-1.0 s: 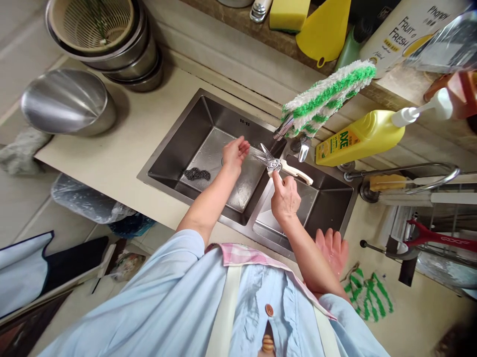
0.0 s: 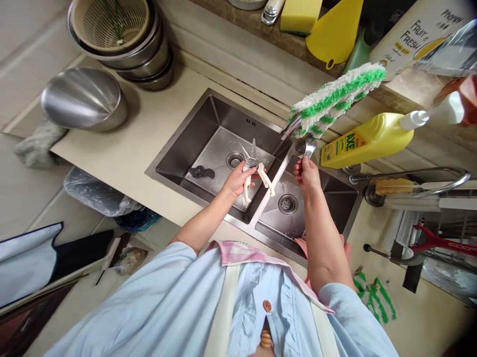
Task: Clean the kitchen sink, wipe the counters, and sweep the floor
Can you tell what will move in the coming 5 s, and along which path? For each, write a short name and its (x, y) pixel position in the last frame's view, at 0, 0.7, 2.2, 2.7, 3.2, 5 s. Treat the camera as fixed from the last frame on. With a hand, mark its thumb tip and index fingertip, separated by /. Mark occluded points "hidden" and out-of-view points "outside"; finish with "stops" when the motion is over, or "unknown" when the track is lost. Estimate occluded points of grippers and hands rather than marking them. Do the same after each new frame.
white-handled kitchen shears: (254, 172) (252, 175) (253, 189) (256, 193) (308, 201) outside
pink rubber gloves: (344, 254) (344, 254) (344, 254) (344, 254) (344, 254) (324, 278)
left hand: (261, 169)/(257, 165) (254, 169)/(256, 170) (265, 174)/(265, 181) (257, 165)/(261, 178) (297, 230)/(290, 219) (301, 294)/(316, 297)
right hand: (304, 148)/(300, 162) (262, 193)/(258, 197) (258, 219)/(267, 208) (270, 212)/(273, 192) (314, 212)/(309, 219) (355, 282)/(367, 282)

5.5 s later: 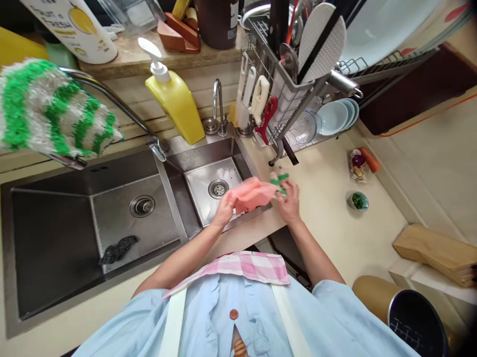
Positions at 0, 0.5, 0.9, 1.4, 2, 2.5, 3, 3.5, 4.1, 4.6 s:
pink rubber gloves: (250, 193) (201, 212) (192, 215) (221, 198) (279, 195) (278, 195) (305, 198) stops
green and white striped cloth: (281, 182) (247, 151) (249, 152) (294, 211) (289, 164) (329, 155) (314, 188) (317, 198) (324, 184) (350, 241)
left hand: (240, 192)/(244, 194) (185, 214)/(193, 210) (178, 216)/(186, 211) (219, 201)/(221, 204) (278, 210)/(289, 208) (274, 208)/(281, 204) (307, 180)/(308, 170) (304, 155)/(302, 146) (321, 194)/(325, 187) (351, 201)/(351, 188)
right hand: (277, 193)/(276, 184) (242, 152)/(249, 143) (245, 154)/(250, 145) (287, 213)/(289, 202) (279, 173)/(276, 165) (319, 156)/(320, 149) (304, 194)/(304, 183) (305, 205)/(306, 194) (310, 191)/(312, 180) (341, 239)/(345, 233)

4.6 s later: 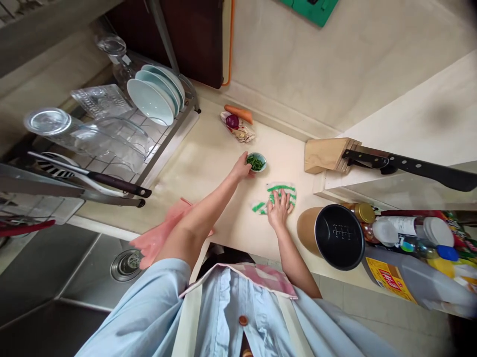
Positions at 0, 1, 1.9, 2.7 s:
green and white striped cloth: (277, 197) (265, 154) (238, 153) (258, 227)
small bowl of chopped greens: (256, 162) (205, 177) (189, 192) hidden
left hand: (252, 166)/(248, 151) (203, 185)/(198, 168) (189, 200)/(179, 184) unknown
right hand: (271, 201)/(272, 192) (256, 156)/(255, 149) (229, 160)/(228, 151) (245, 234)/(246, 219)

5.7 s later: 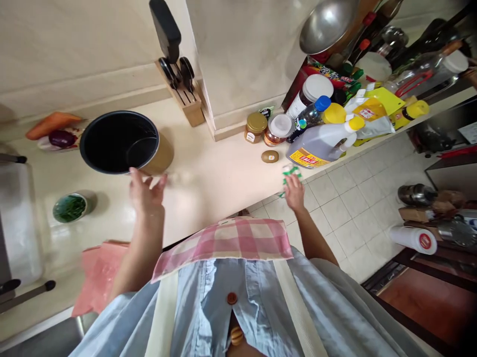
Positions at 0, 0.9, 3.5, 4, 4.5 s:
green and white striped cloth: (291, 177) (294, 172) hidden outside outside
small brown jar: (270, 156) (259, 153) (228, 146) stops

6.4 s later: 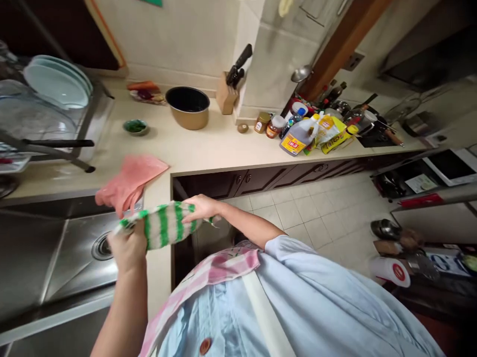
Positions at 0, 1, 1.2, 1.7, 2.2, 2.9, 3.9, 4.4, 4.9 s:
green and white striped cloth: (165, 224) (276, 156) (291, 163) (315, 155) (355, 166) (336, 151) stops
small cruet with yellow lid and handle: hidden (349, 136) (349, 136) (349, 136) (349, 136) (349, 136) (348, 136) (353, 146) (352, 140)
left hand: (148, 220)/(148, 221) (272, 168)/(275, 158) (291, 172)/(294, 165) (322, 161)/(323, 163) (337, 154)/(329, 146) (329, 148)/(323, 145) (353, 143)/(347, 149) (354, 150)/(349, 156) (355, 145)/(350, 151)
right hand: (182, 229)/(185, 217) (274, 163)/(269, 158) (295, 167)/(289, 168) (313, 161)/(310, 155) (362, 160)/(353, 162) (335, 150)/(331, 147) (337, 156)/(332, 154) (331, 150)/(325, 148) (334, 154)/(329, 150)

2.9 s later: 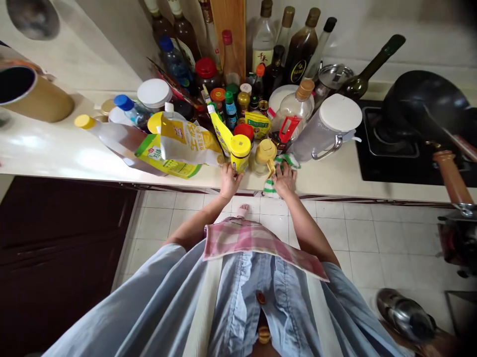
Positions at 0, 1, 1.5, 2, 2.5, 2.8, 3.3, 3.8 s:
green and white striped cloth: (280, 176) (283, 180) (271, 172) (277, 175) (302, 175) (321, 183) (320, 176) (318, 177)
small cruet with yellow lid and handle: (265, 155) (267, 159) (246, 187) (256, 172) (268, 152) (269, 146) stops
left hand: (245, 172)/(238, 163) (268, 178)/(261, 185) (239, 197)/(232, 205) (250, 186)/(242, 194) (269, 167)/(261, 176) (270, 164)/(264, 168) (261, 183)/(258, 182) (280, 200)/(286, 199)
right hand: (276, 175)/(278, 166) (276, 186)/(273, 179) (260, 173)/(256, 166) (266, 181)/(266, 171) (290, 185)/(293, 176) (314, 186)/(318, 179) (309, 185)/(315, 176) (305, 185)/(310, 177)

